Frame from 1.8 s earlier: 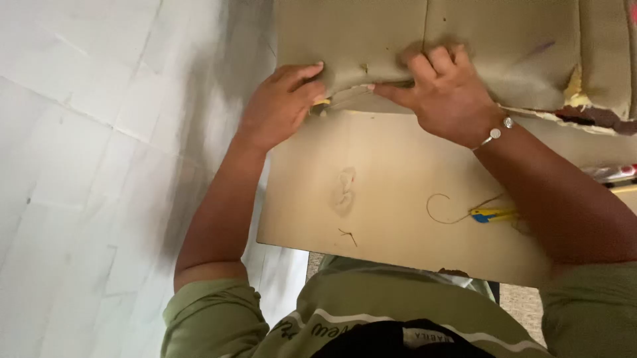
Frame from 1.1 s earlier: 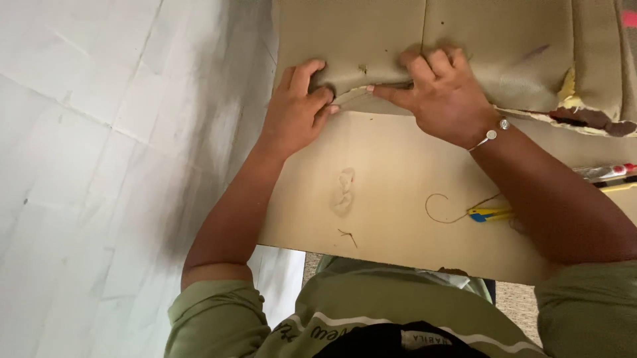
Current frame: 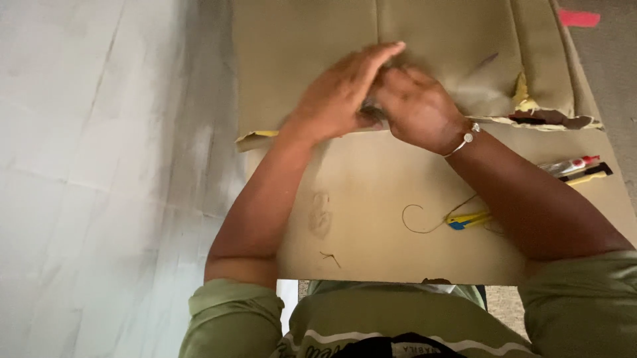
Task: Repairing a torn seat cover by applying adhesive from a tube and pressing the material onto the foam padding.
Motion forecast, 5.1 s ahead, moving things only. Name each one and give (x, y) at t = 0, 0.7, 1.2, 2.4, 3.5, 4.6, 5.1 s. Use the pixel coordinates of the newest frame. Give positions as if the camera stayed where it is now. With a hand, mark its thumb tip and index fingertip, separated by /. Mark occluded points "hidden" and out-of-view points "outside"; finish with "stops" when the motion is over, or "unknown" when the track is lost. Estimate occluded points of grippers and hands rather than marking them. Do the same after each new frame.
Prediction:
tan torn seat cover: (398, 60) (397, 76) stops
left hand: (382, 125)/(399, 49) (376, 110)/(410, 67) (377, 106)/(414, 79) (382, 105)/(420, 84) (380, 114)/(415, 96) (455, 93)/(445, 93) (451, 100)/(446, 91)
right hand: (392, 101)/(375, 93) (443, 84)/(438, 77) (447, 92)/(442, 88) (469, 96)/(471, 97) (476, 79)/(479, 98) (492, 114)/(491, 76) (509, 82)/(499, 72)

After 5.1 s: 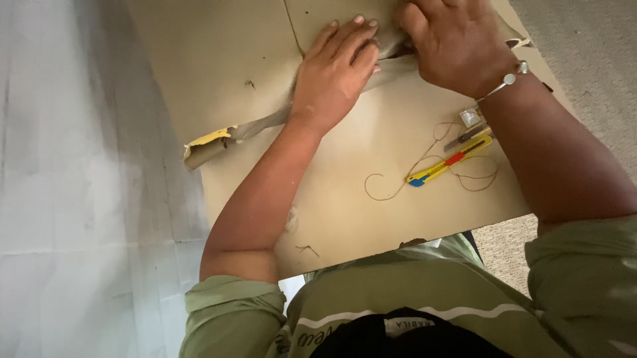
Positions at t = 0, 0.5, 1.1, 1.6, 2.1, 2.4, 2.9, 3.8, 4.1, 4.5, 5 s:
tan torn seat cover: (318, 52) (316, 59) (313, 61) (316, 53) (314, 59) (311, 55) (309, 48) (303, 28) (308, 27) (314, 29) (313, 29)
white adhesive tube with red nozzle: (471, 117) (471, 117) (471, 117) (470, 121) (469, 123) (484, 110) (369, 157) hidden (306, 45) (231, 94) (304, 68)
curved needle with brown thread: (426, 165) (426, 165) (417, 160) (432, 129) (415, 155) stops
left hand: (377, 63)/(367, 56) (374, 67)/(370, 54) (376, 64)/(370, 53) (376, 62)/(370, 48) (379, 70)/(373, 49) (396, 84)/(379, 38) (334, 61)/(336, 51) (325, 32)/(323, 33) (314, 21)/(286, 51) (307, 16)/(284, 43) (321, 39)/(314, 46)
right hand: (426, 30)/(412, 22) (439, 54)/(440, 55) (451, 141)/(441, 133) (432, 96)/(419, 96) (529, 103)/(485, 94) (517, 93)/(500, 96) (419, 58)/(415, 50) (375, 50)/(373, 32) (387, 11)/outside (357, 45)/(347, 32) (398, 22)/(400, 8)

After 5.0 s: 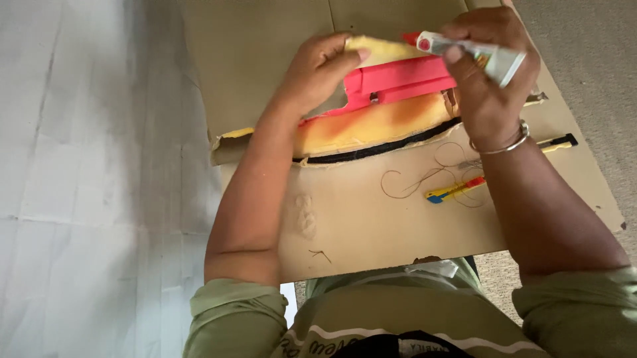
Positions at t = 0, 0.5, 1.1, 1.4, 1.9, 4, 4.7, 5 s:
tan torn seat cover: (358, 45) (362, 45) (362, 47) (362, 47) (360, 48) (350, 58) (328, 48) (328, 53)
white adhesive tube with red nozzle: (470, 54) (487, 41) (511, 42) (495, 52) (461, 70) hidden (334, 47) (314, 70)
left hand: (365, 55)/(356, 61) (403, 73)/(397, 59) (388, 49)/(385, 60) (389, 50)/(383, 69) (391, 50)/(385, 67) (296, 47)/(292, 58) (278, 74)/(274, 80) (275, 88)/(286, 73)
right hand: (451, 46)/(451, 34) (473, 34)/(479, 27) (493, 37)/(501, 27) (478, 41)/(481, 30) (446, 55)/(446, 52) unknown

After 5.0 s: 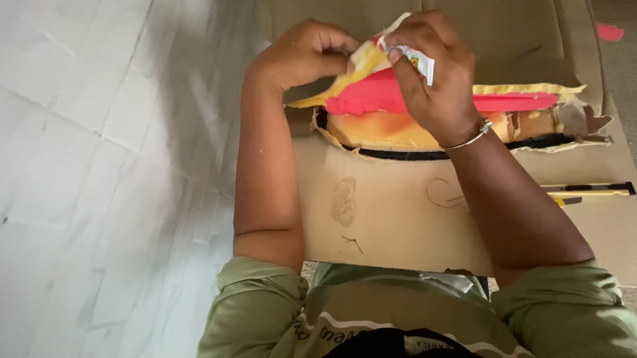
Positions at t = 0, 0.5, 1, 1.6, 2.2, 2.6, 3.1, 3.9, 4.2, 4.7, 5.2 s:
tan torn seat cover: (426, 45) (419, 47) (422, 52) (419, 54) (417, 53) (415, 57) (415, 46) (410, 51) (411, 53) (412, 52) (405, 52)
white adhesive tube with red nozzle: (410, 58) (393, 80) (360, 100) (331, 119) (321, 124) (343, 107) (339, 89) (337, 96) (336, 102) (356, 104) (327, 121)
left hand: (353, 70)/(366, 58) (347, 56)/(361, 35) (348, 60)/(361, 42) (349, 59)/(362, 44) (355, 58)/(364, 43) (308, 69)/(318, 35) (299, 74)/(297, 65) (301, 80)/(301, 73) (302, 98)/(305, 77) (306, 87)/(306, 89) (305, 79)/(307, 82)
right hand: (393, 46)/(387, 41) (378, 72)/(372, 67) (346, 94)/(338, 86) (334, 113)/(313, 106) (336, 119)/(310, 109) (334, 100)/(322, 93) (323, 81)/(316, 77) (361, 105)/(324, 85) (344, 98)/(322, 88) (350, 95)/(338, 86) (330, 116)/(312, 110)

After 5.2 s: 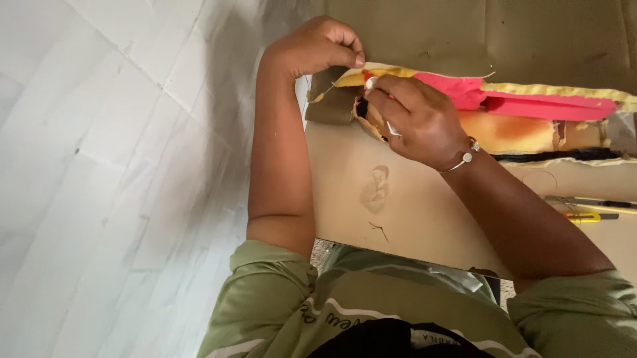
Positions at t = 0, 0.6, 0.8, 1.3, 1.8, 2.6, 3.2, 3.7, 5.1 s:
white adhesive tube with red nozzle: (381, 105) (378, 106) (387, 104) (400, 99) (398, 97) (391, 107) (378, 106) (411, 110) (429, 178)
left hand: (359, 62)/(360, 66) (361, 63)/(361, 66) (363, 63)/(361, 69) (364, 57)/(364, 63) (364, 60)/(362, 64) (368, 60)/(366, 64) (368, 63)/(370, 68) (369, 57)/(367, 60) (370, 40)/(362, 46)
right hand: (385, 100)/(368, 92) (393, 117)/(369, 90) (402, 105)/(378, 87) (405, 89)/(389, 78) (396, 85)/(385, 78) (410, 114)/(382, 93) (397, 105)/(368, 92) (417, 99)/(401, 90) (394, 63)/(396, 52)

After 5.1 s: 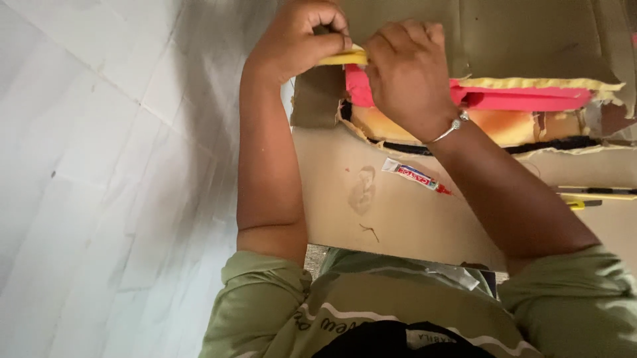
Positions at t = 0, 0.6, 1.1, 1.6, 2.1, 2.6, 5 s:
tan torn seat cover: (453, 40) (452, 39) (452, 40) (453, 40) (457, 42) (465, 36) (485, 55)
white adhesive tube with red nozzle: (414, 176) (414, 176) (414, 176) (414, 176) (406, 168) (521, 47) hidden
left hand: (346, 41)/(339, 47) (358, 49)/(338, 44) (358, 43)/(335, 41) (386, 49)/(369, 45) (380, 45)/(373, 43) (396, 44)/(397, 39) (516, 155)/(518, 149)
right hand: (372, 63)/(373, 52) (368, 51)/(372, 43) (377, 74)/(378, 34) (408, 48)/(413, 50) (414, 186)/(413, 169) (478, 76)/(486, 66) unknown

